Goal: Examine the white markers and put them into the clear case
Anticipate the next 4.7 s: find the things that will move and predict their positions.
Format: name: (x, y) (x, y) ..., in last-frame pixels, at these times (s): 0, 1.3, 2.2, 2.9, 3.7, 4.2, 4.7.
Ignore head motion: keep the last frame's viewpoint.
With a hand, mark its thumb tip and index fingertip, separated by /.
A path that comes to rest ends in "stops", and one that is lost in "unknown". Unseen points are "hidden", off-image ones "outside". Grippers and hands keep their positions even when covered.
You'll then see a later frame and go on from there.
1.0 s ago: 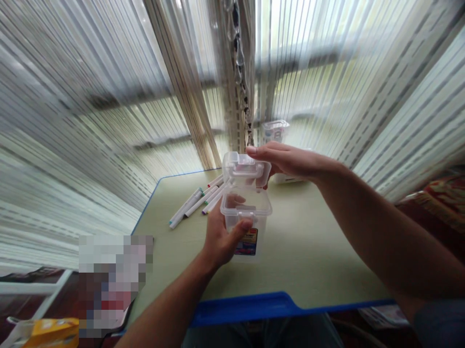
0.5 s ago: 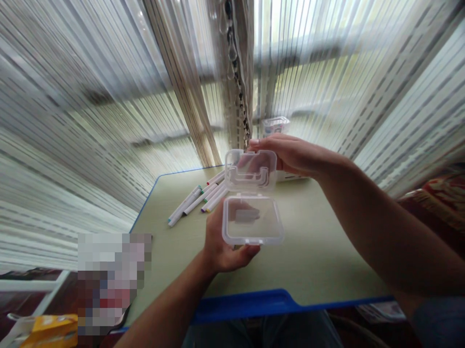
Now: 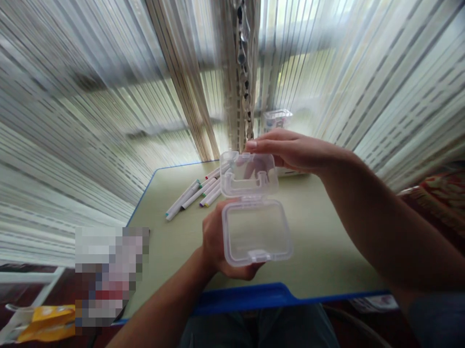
clear plastic case with hinged lid: (254, 220) (242, 209) (241, 207) (230, 193) (241, 183) (235, 195) (236, 211)
left hand: (265, 254)/(248, 201) (261, 244)/(236, 199) (254, 244)/(227, 198) (208, 196)/(209, 175) (226, 190)/(230, 177) (214, 182)/(226, 178) (219, 192)/(235, 186)
right hand: (243, 146)/(244, 167) (254, 224)/(218, 139) (244, 180)/(231, 161) (244, 170)/(245, 163) (272, 177)/(272, 168) (268, 191)/(271, 189) (255, 245)/(262, 237)

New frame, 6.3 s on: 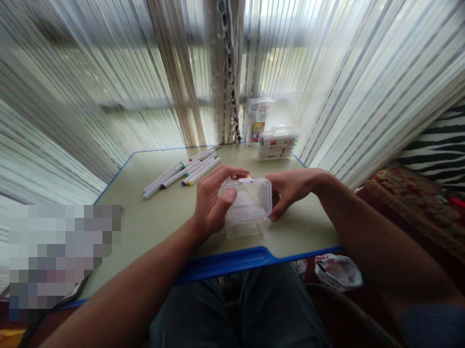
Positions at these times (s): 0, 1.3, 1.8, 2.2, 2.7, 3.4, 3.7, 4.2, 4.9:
left hand: (237, 190)/(252, 178) (227, 171)/(240, 171) (230, 172)/(241, 174) (228, 171)/(240, 173) (225, 169)/(238, 172) (218, 165)/(231, 170) (217, 164)/(228, 169) (219, 167)/(225, 172) (198, 177)/(199, 172)
right hand: (269, 210)/(266, 198) (260, 181)/(244, 182) (261, 181)/(244, 183) (261, 182)/(245, 183) (269, 176)/(246, 180) (257, 152)/(247, 164) (255, 146)/(251, 160) (254, 154)/(251, 163) (256, 156)/(252, 165)

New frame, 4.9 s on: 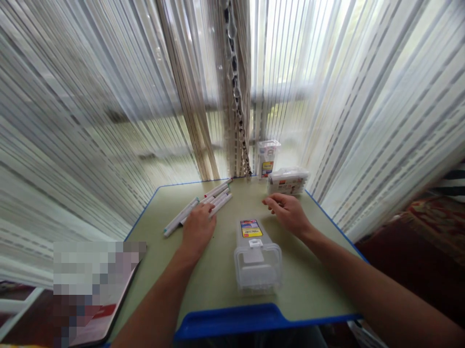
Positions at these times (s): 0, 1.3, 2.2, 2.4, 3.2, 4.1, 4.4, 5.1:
white marker with yellow ends: (218, 206) (247, 200) (250, 203) (250, 203) (249, 205) (248, 205) (250, 207) (247, 202)
left hand: (213, 215)/(214, 208) (233, 204)/(235, 201) (238, 207)/(237, 204) (239, 209)/(238, 205) (237, 207)/(237, 205) (231, 203)/(237, 205) (239, 208)/(238, 208) (230, 200)/(235, 202)
right hand: (266, 199)/(263, 205) (270, 192)/(267, 193) (263, 200)/(263, 199) (263, 201)/(262, 199) (262, 204)/(262, 203) (266, 198)/(261, 201) (261, 206)/(262, 203) (265, 198)/(260, 197)

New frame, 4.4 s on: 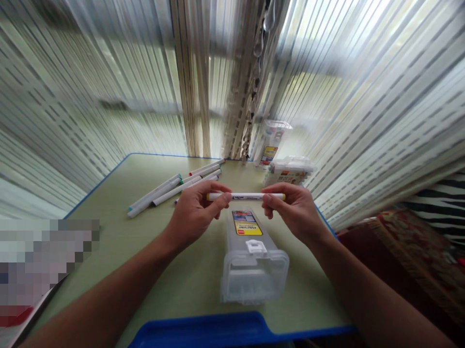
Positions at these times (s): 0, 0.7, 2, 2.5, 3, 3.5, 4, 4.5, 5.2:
left hand: (234, 196)/(232, 195) (224, 184)/(229, 188) (231, 190)/(231, 190) (226, 189)/(231, 189) (224, 188)/(230, 189) (232, 195)/(231, 192) (233, 195)/(233, 192) (225, 192)/(233, 193) (230, 192)/(234, 193)
right hand: (262, 198)/(262, 194) (269, 189)/(262, 187) (265, 193)/(262, 190) (267, 193)/(262, 190) (268, 192)/(263, 191) (268, 192)/(263, 191) (265, 196)/(264, 194) (267, 195)/(264, 195) (268, 191)/(264, 194)

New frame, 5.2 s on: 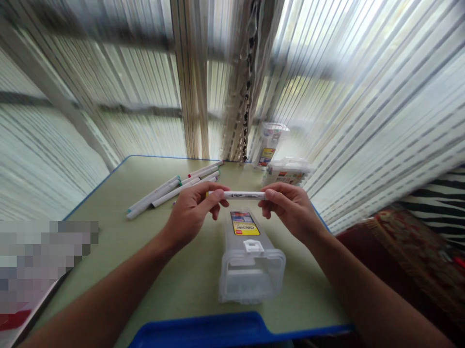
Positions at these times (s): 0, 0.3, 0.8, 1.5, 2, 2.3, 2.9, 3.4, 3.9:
left hand: (228, 193)/(232, 194) (221, 185)/(228, 187) (228, 191)/(229, 189) (226, 189)/(229, 187) (219, 185)/(227, 186) (229, 191)/(229, 189) (234, 197)/(230, 194) (223, 189)/(230, 190) (222, 186)/(229, 186)
right hand: (265, 192)/(262, 195) (273, 186)/(264, 186) (271, 186)/(262, 186) (272, 186)/(261, 186) (274, 184)/(262, 184) (267, 190)/(260, 186) (260, 196)/(258, 193) (267, 190)/(260, 187) (271, 184)/(262, 183)

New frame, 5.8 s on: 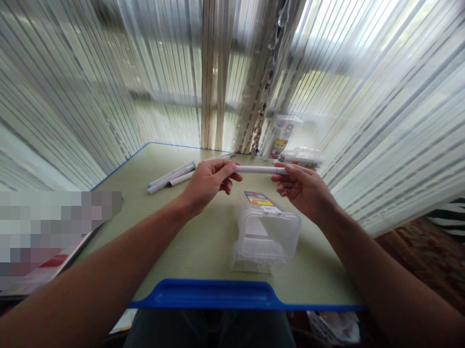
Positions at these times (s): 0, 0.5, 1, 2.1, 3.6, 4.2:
left hand: (241, 167)/(243, 168) (250, 176)/(244, 175) (248, 173)/(245, 172) (242, 165)/(241, 167) (231, 162)/(240, 167) (249, 174)/(244, 174)
right hand: (283, 166)/(276, 165) (273, 177)/(273, 174) (278, 171)/(276, 170) (284, 165)/(277, 167) (287, 170)/(277, 168) (274, 176)/(274, 172)

